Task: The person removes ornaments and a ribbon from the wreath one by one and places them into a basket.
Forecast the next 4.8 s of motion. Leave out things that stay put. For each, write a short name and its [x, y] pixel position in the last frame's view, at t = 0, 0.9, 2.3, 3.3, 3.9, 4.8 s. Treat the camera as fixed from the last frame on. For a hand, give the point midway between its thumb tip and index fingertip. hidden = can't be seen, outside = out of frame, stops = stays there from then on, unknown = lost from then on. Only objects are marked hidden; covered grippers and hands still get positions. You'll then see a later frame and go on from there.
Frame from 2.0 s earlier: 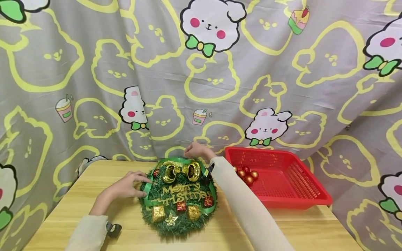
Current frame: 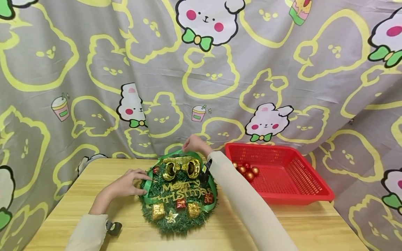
green satin ribbon: [185, 153] [189, 143] [208, 138] [223, 136] [238, 139] [253, 152]
right hand: [183, 152] [189, 142] [209, 137] [226, 134] [242, 138] [270, 147]

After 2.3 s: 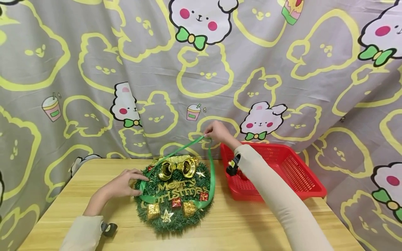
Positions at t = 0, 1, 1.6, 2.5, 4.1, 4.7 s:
green satin ribbon: [203, 137] [218, 135] [233, 138] [248, 150] [276, 153] [273, 166]
right hand: [204, 136] [221, 133] [237, 136] [264, 146] [310, 150] [285, 147]

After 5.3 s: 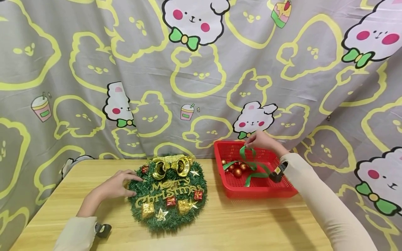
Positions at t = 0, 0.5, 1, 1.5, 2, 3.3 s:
green satin ribbon: [246, 162] [236, 165] [233, 165] [235, 168] [237, 172] hidden
right hand: [247, 148] [232, 153] [231, 152] [236, 157] [244, 162] unknown

